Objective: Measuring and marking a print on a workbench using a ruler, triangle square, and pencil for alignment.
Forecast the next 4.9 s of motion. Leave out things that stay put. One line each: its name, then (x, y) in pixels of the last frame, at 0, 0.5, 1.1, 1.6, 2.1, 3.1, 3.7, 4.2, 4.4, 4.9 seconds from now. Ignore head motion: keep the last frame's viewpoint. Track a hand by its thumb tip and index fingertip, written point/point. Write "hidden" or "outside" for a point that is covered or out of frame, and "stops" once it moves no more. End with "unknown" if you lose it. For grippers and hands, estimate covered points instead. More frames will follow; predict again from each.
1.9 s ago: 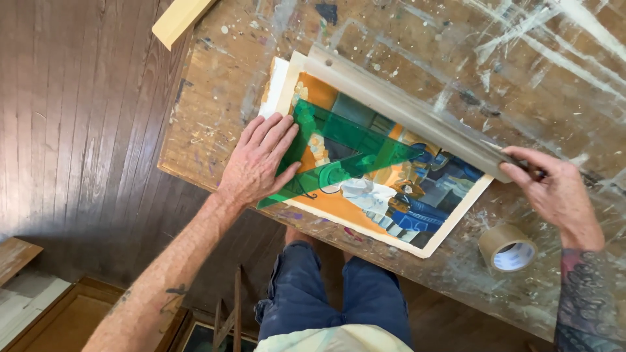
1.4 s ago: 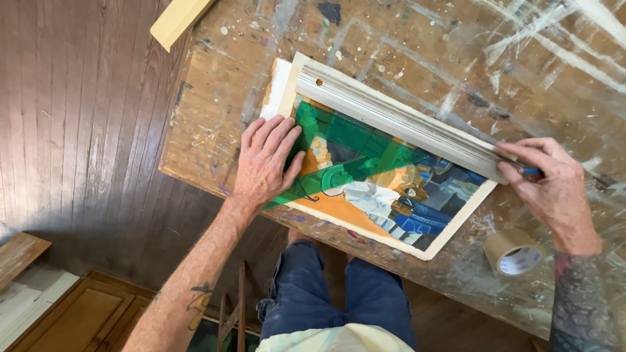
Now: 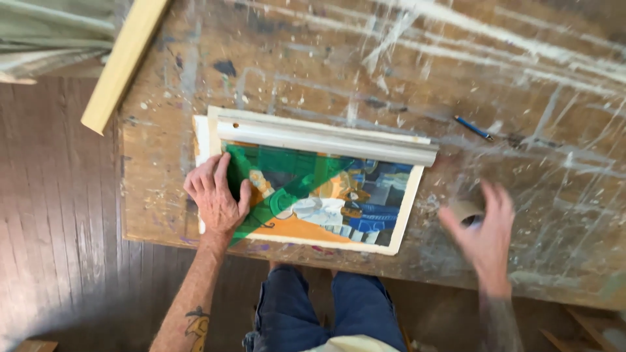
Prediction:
roll of brown packing tape: (467, 216) (467, 100) (449, 50) stops
left hand: (246, 179)/(228, 156) (254, 179)/(231, 152) (252, 177)/(228, 149) (257, 179)/(224, 147) (248, 159)/(213, 137) (244, 151)/(202, 126) (246, 151)/(201, 129) (256, 155)/(208, 124) (257, 151)/(215, 115) (230, 141)/(214, 114)
right hand: (442, 212)/(483, 180) (447, 124)/(483, 57) (348, 171)/(353, 146) (339, 170)/(353, 140) (336, 168)/(353, 137) (340, 166)/(346, 143) (350, 161)/(349, 146) (361, 157)/(356, 141) stops

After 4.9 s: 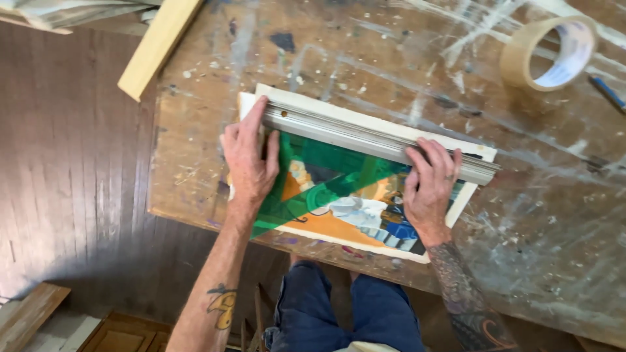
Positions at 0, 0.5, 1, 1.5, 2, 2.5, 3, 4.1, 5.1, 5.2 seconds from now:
left hand: (273, 131)/(263, 101) (270, 130)/(252, 102) (273, 130)/(260, 107) (280, 129)/(270, 104) (263, 137)/(243, 112) (274, 215)/(225, 193) (280, 232)/(261, 220) (275, 230)/(250, 212) stops
right hand: (413, 168)/(408, 148) (410, 166)/(407, 149) (411, 167)/(409, 148) (409, 169)/(414, 169) (400, 171)/(395, 160) (398, 172)/(395, 159) (392, 174)/(390, 160) (400, 174)/(383, 160) (401, 177)/(377, 164) (401, 176)/(376, 164)

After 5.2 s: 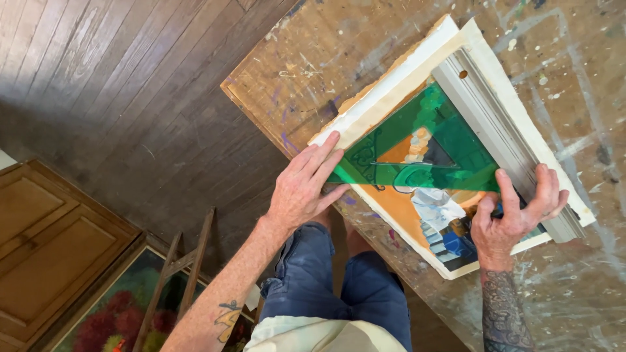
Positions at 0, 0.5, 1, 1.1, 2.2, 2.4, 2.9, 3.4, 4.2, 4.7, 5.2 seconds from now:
left hand: (352, 184)/(340, 151) (352, 183)/(344, 152) (350, 181)/(340, 152) (349, 181)/(341, 152) (351, 181)/(342, 156) (351, 181)/(341, 157) (353, 182)/(342, 158) (351, 182)/(342, 157) (349, 180)/(340, 158) (349, 179)/(338, 160) (351, 182)/(337, 163)
right hand: (503, 197)/(494, 173) (504, 198)/(495, 174) (502, 197)/(495, 175) (504, 197)/(495, 175) (496, 191)/(494, 172) (494, 190)/(494, 171) (498, 186)/(518, 165) (487, 190)/(496, 173) stops

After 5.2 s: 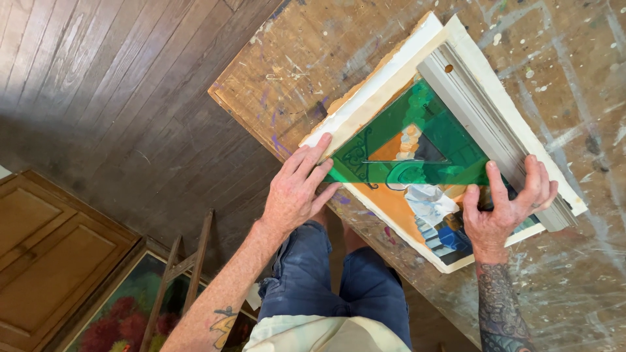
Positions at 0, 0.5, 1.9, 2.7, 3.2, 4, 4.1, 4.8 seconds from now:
left hand: (343, 182)/(328, 164) (342, 182)/(328, 167) (340, 181)/(330, 159) (340, 181)/(331, 159) (340, 182)/(337, 157) (339, 184)/(334, 158) (339, 182)/(336, 155) (356, 189)/(360, 149)

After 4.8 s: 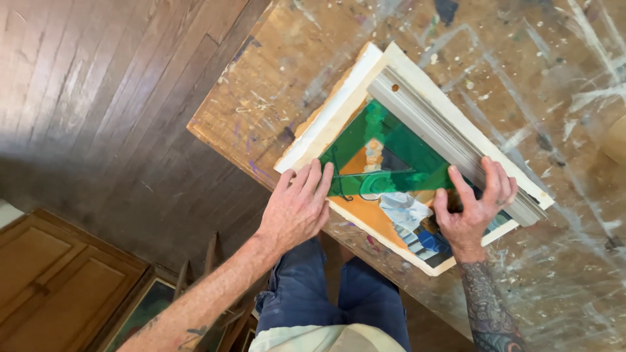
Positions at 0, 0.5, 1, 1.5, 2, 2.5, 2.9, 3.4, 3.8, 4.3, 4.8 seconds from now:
silver metal ruler: (457, 147) (454, 150) (454, 153) (461, 157) (460, 156) (469, 157) (467, 155) (460, 156) stops
left hand: (331, 202)/(330, 165) (392, 180)/(381, 137) (408, 160)/(400, 130) (418, 158)/(429, 125) (415, 159)/(428, 127) (417, 157)/(429, 124) (421, 154)/(436, 124) (414, 189)/(427, 125) (414, 194)/(439, 129) (411, 194)/(437, 131) (413, 195)/(431, 127)
right hand: (443, 186)/(448, 170) (438, 187)/(448, 167) (440, 187)/(447, 168) (439, 189)/(447, 170) (443, 188)/(462, 164) (451, 184)/(467, 161) (447, 182)/(455, 156) (441, 183)/(452, 157) (441, 185)/(453, 158) outside outside

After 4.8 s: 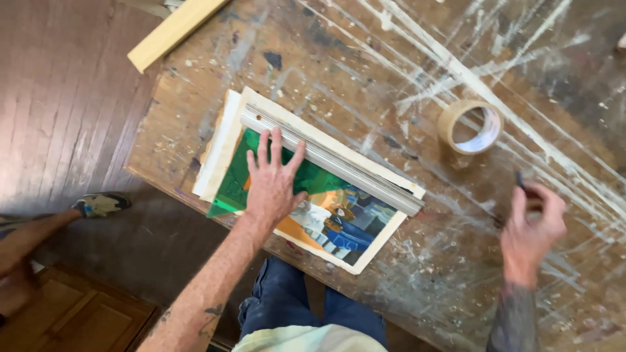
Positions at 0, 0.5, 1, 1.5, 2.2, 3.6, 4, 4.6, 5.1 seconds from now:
blue pencil: (523, 190) (291, 107) (282, 102) (281, 102) (277, 97) (272, 99) (281, 105) (305, 119) (326, 132)
right hand: (522, 189)/(525, 184) (289, 107)/(287, 104) (279, 102)/(277, 98) (278, 104)/(276, 102) (275, 98)/(276, 98) (274, 100)/(266, 99) (292, 106)/(284, 106) (317, 120)/(312, 125) (341, 134)/(335, 138)

